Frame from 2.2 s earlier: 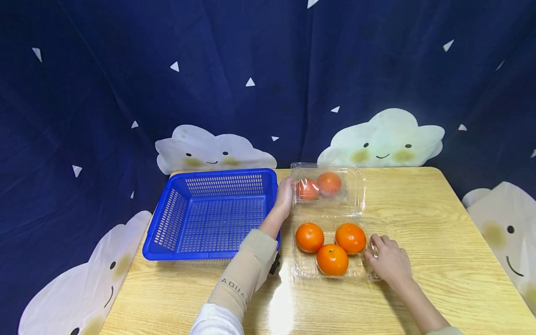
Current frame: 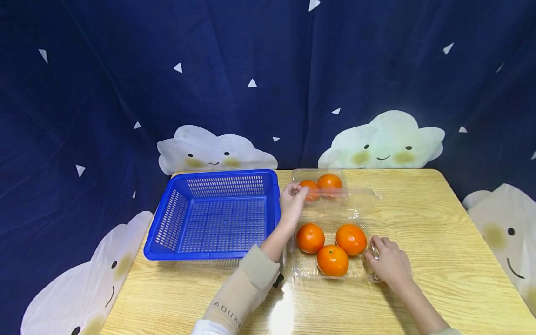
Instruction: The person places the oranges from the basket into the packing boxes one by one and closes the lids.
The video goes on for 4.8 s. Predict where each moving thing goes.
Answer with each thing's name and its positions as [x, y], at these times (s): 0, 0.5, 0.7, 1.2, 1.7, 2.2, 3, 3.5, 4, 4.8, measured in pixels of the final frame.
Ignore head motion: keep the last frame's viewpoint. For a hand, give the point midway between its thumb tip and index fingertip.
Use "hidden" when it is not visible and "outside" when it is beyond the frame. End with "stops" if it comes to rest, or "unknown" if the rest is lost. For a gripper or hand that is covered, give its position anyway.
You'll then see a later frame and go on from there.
clear plastic clamshell box with three oranges: [334, 238] [335, 241] [334, 242] [335, 245] stops
left hand: [308, 190] [311, 201] [312, 206] [313, 216] [314, 221] [314, 225] [316, 243] [315, 255] [315, 262] [307, 260]
right hand: [370, 249] [370, 248] [370, 247] [371, 248] [385, 234] [383, 225] [376, 240] [374, 251] [372, 260] [377, 261]

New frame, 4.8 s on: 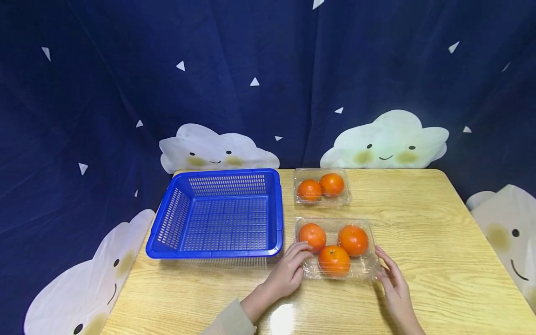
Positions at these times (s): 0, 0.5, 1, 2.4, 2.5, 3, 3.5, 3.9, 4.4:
left hand: [308, 260] [299, 255] [300, 270] [300, 270] [300, 270] [301, 258] [314, 259] stops
right hand: [380, 261] [381, 263] [381, 272] [382, 275] [382, 274] [384, 260] [369, 263] [361, 265] [361, 264]

